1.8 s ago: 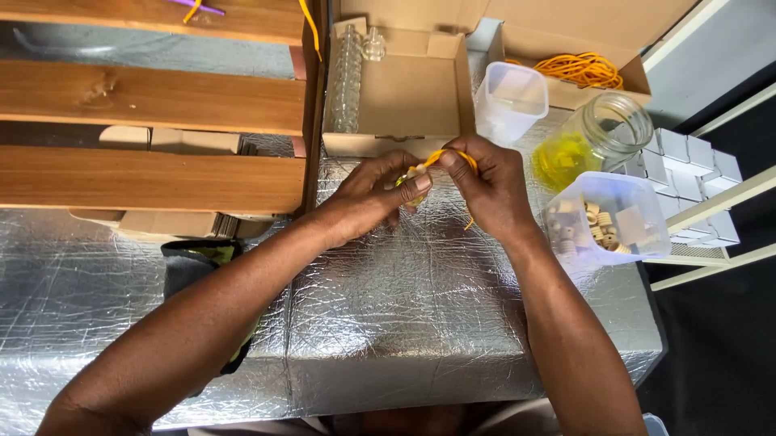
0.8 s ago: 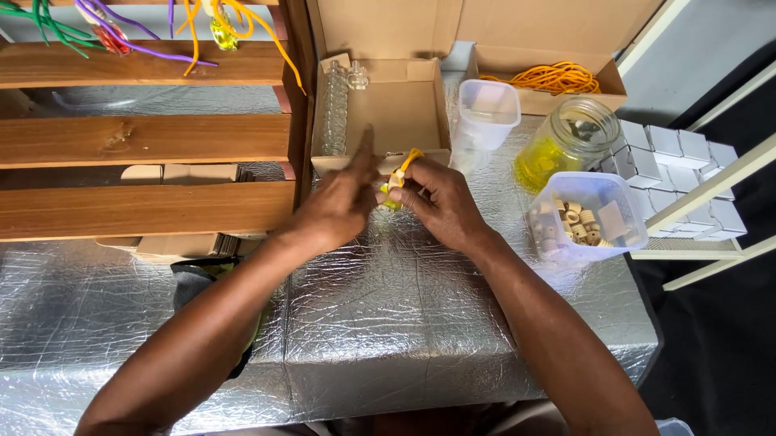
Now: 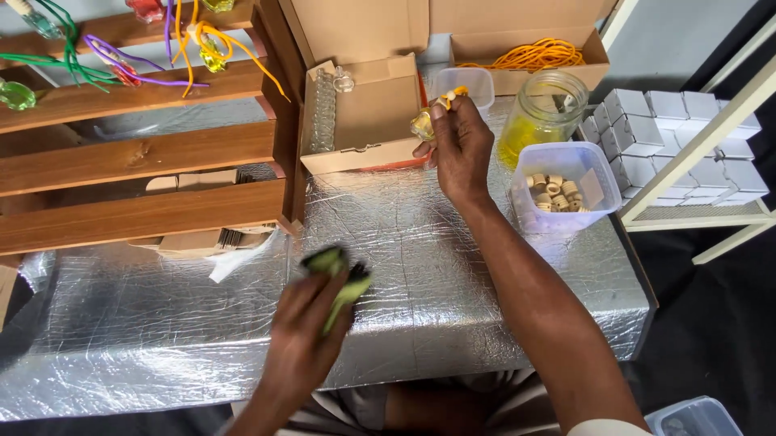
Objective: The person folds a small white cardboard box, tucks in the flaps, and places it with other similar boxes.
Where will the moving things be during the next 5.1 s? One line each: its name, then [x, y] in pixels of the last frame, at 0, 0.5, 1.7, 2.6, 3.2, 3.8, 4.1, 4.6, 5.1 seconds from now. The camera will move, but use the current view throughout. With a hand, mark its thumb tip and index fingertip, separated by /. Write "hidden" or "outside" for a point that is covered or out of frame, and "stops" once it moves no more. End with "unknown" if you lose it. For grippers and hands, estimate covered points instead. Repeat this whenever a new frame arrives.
small yellow bottle with orange cord: [426, 124] [419, 126] [399, 152] [393, 177] [442, 149] [382, 156] [351, 142] [386, 157] [397, 158]
gray and green cloth: [337, 285] [434, 243] [389, 157] [390, 208] [408, 168] [399, 223] [398, 244] [388, 187] [391, 187]
left hand: [347, 305]/[343, 270] [434, 256]/[446, 247] [400, 174]/[379, 133] [377, 158]/[394, 163] [418, 195]/[420, 158] [393, 164]/[385, 145] [353, 139]/[352, 125] [389, 167]/[378, 134] [396, 172]/[390, 160]
right hand: [437, 106]/[433, 119] [431, 116]/[423, 115] [393, 140]/[400, 147] [398, 146]/[409, 175] [436, 124]/[456, 157] [390, 152]/[400, 162] [383, 221]/[384, 216] [387, 144]/[395, 120] [399, 133]/[391, 148]

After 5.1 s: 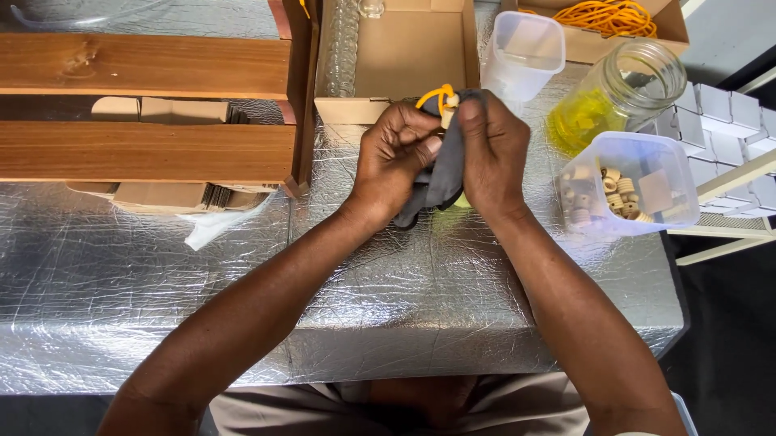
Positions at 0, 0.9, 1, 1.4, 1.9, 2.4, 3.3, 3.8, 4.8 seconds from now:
small yellow bottle with orange cord: [445, 124] [409, 132] [412, 127] [406, 134] [421, 136] [416, 156] [375, 122] [413, 142] [412, 145]
gray and green cloth: [444, 163] [427, 186] [425, 189] [442, 177] [434, 195] [452, 178] [476, 266] [403, 260] [403, 260]
left hand: [440, 141]/[436, 124] [397, 103]/[427, 140] [402, 88]/[436, 130] [378, 96]/[428, 123] [413, 117]/[444, 155] [431, 116]/[443, 159] [396, 136]/[395, 111] [417, 159]/[412, 137] [217, 216]/[201, 196]
right hand: [471, 93]/[448, 111] [409, 138]/[419, 106] [399, 149]/[412, 107] [426, 125]/[439, 72] [422, 141]/[419, 91] [476, 94]/[469, 94] [462, 164]/[423, 196] [462, 135]/[447, 142] [370, 185]/[361, 182]

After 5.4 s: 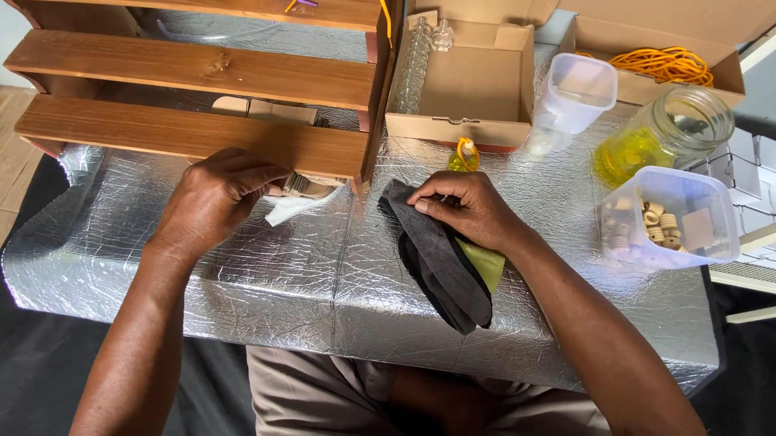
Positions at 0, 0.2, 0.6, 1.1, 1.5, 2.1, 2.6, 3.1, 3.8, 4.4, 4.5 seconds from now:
left hand: [273, 183]/[285, 177] [266, 183]/[285, 178] [264, 182]/[284, 180] [195, 151]/[171, 162] [200, 159]/[170, 160] [280, 197]/[274, 178] [267, 186]/[275, 180] [270, 186]/[274, 190] [272, 184]/[274, 184] [286, 191]/[287, 193] [286, 192]/[288, 194]
right hand: [414, 202]/[407, 202] [414, 204]/[407, 205] [413, 207]/[407, 207] [415, 211]/[405, 204] [414, 209]/[407, 208] [413, 207]/[405, 206] [311, 228]/[312, 201] [302, 215]/[307, 184] [306, 211]/[302, 187] [332, 203]/[328, 183] [329, 212]/[318, 178]

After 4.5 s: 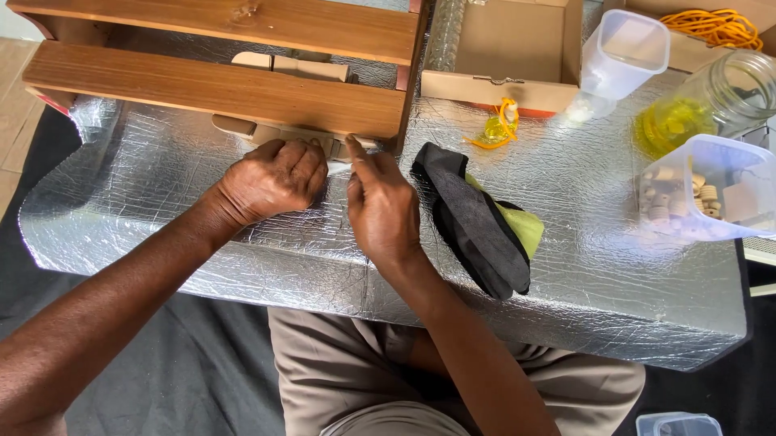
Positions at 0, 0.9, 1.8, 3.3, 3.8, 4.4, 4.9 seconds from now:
stack of flat cardboard box blanks: [291, 137] [293, 141] [297, 146] [275, 148] [267, 154] [256, 169] [183, 199]
left hand: [315, 153]/[316, 155] [313, 164]/[302, 162] [316, 110]/[331, 83] [235, 123]/[177, 125] [224, 148]/[189, 143] [206, 172]/[188, 168] [123, 226]/[108, 212]
right hand: [358, 175]/[349, 138] [359, 171]/[341, 137] [353, 166]/[346, 144] [406, 134]/[396, 114] [396, 141]/[387, 139] [410, 138]/[399, 133] [358, 149]/[358, 134]

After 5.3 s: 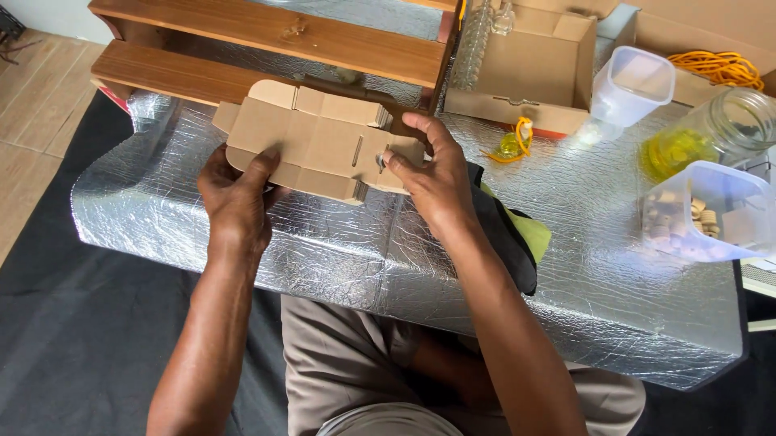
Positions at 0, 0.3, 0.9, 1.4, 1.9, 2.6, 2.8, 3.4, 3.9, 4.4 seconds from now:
gray and green cloth: [507, 233] [507, 233] [507, 233] [507, 233] [507, 233] [507, 233] [507, 233] [414, 204] [361, 198] [361, 198]
stack of flat cardboard box blanks: [318, 142] [328, 136] [330, 121] [319, 120] [334, 112] [341, 111] stops
small brown and white folding box: hidden hidden hidden hidden hidden hidden hidden hidden [358, 63] [462, 174]
left hand: [278, 144]/[258, 137] [283, 137]/[268, 132] [290, 122]/[261, 119] [276, 122]/[232, 105] [287, 100]/[253, 103] [360, 163]/[370, 129] [356, 136]/[369, 121] [366, 138]/[374, 132] [335, 83]/[332, 74] [531, 270]/[502, 224]
right hand: [388, 152]/[406, 116] [395, 146]/[411, 113] [404, 118]/[424, 94] [401, 116]/[403, 104] [409, 102]/[415, 98] [412, 134]/[414, 93] [414, 135]/[419, 102] [438, 231]/[408, 219] [407, 190]/[405, 160] [525, 176]/[524, 200]

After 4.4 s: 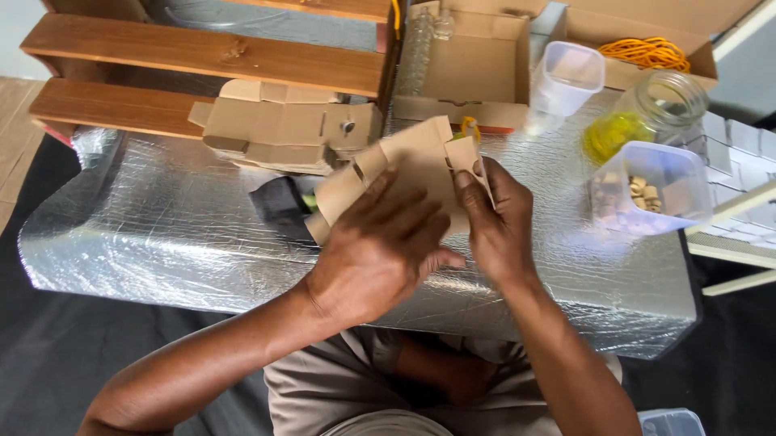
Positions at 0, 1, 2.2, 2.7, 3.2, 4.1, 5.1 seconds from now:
small brown and white folding box: [400, 179] [484, 230] [482, 223] [480, 227] [481, 236] [481, 235] [488, 236]
left hand: [470, 265]/[441, 224] [467, 203]/[478, 183] [470, 192]/[466, 178] [469, 193]/[472, 168] [467, 211]/[476, 190] [468, 201]/[479, 180] [473, 190]/[482, 181]
right hand: [462, 175]/[466, 198] [517, 180]/[521, 158] [518, 176]/[510, 165] [508, 180]/[506, 166] [514, 181]/[502, 174] [517, 180]/[507, 177] [500, 181]/[487, 171]

